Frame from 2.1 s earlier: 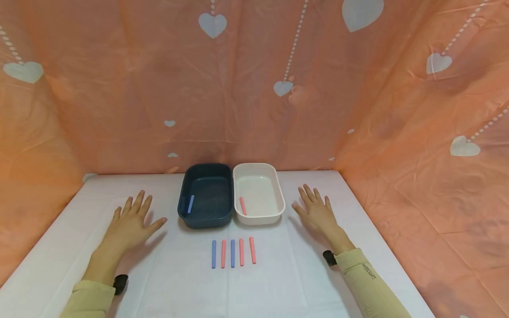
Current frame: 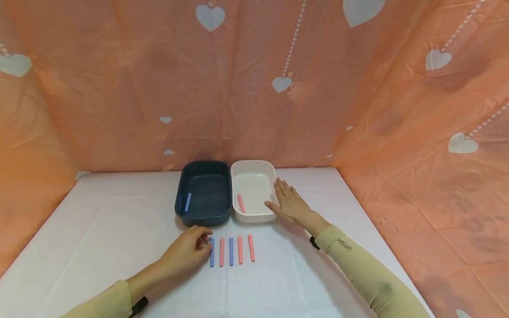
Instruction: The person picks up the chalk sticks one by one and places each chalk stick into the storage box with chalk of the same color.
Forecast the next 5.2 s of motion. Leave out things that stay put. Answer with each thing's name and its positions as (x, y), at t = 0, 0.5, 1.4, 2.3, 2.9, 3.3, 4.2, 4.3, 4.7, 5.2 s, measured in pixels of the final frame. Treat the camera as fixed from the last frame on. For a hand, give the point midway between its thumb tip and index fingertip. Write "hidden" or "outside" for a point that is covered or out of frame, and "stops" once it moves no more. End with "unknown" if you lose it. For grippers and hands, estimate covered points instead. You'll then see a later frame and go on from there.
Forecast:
blue chalk stick: (212, 253) (213, 253) (213, 253) (216, 251) (217, 223) (215, 202) (220, 192) (220, 192) (220, 196) (220, 198)
left hand: (207, 242) (213, 247) (213, 246) (216, 242) (215, 215) (213, 194) (217, 186) (217, 186) (218, 190) (218, 192)

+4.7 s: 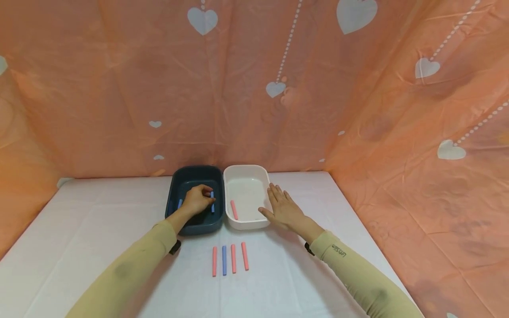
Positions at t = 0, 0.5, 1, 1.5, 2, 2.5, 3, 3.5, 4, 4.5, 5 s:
left hand: (210, 195) (210, 198) (210, 199) (209, 198) (208, 190) (204, 197) (204, 217) (212, 242) (214, 255) stops

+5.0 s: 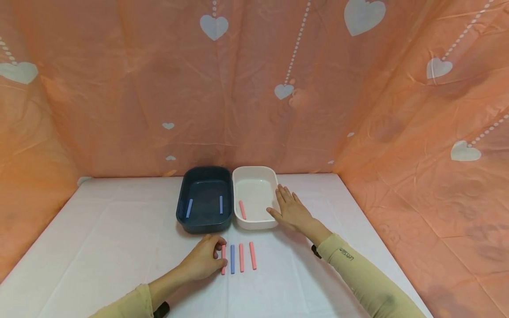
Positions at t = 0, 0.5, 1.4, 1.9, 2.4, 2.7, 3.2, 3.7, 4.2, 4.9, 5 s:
pink chalk stick: (224, 260) (224, 259) (230, 243) (237, 219) (247, 201) (254, 198) (262, 197) (267, 202) (268, 205) stops
left hand: (223, 255) (225, 254) (229, 236) (235, 210) (244, 194) (250, 191) (260, 191) (264, 195) (265, 200) stops

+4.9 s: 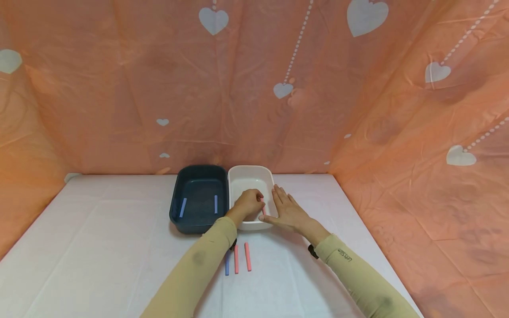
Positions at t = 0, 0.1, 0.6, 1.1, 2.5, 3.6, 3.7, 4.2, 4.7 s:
left hand: (260, 202) (260, 202) (261, 202) (263, 197) (243, 212) (228, 252) (228, 254) stops

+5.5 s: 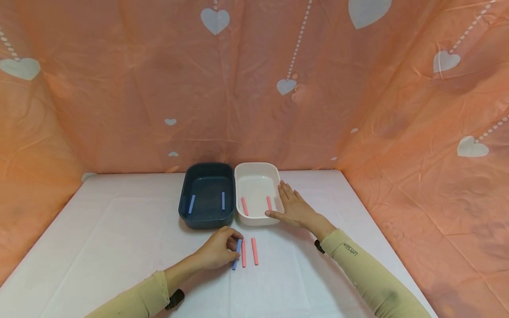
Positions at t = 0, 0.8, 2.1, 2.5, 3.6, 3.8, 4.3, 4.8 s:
blue chalk stick: (237, 254) (235, 239) (214, 199) stops
left hand: (238, 249) (234, 233) (211, 193) (212, 193) (214, 196) (214, 197) (215, 197) (215, 192)

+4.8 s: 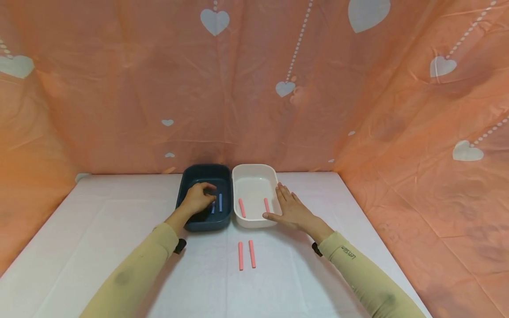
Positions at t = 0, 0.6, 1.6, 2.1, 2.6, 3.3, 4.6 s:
left hand: (212, 194) (211, 189) (229, 219) (238, 236) (241, 246) (241, 254) (245, 248)

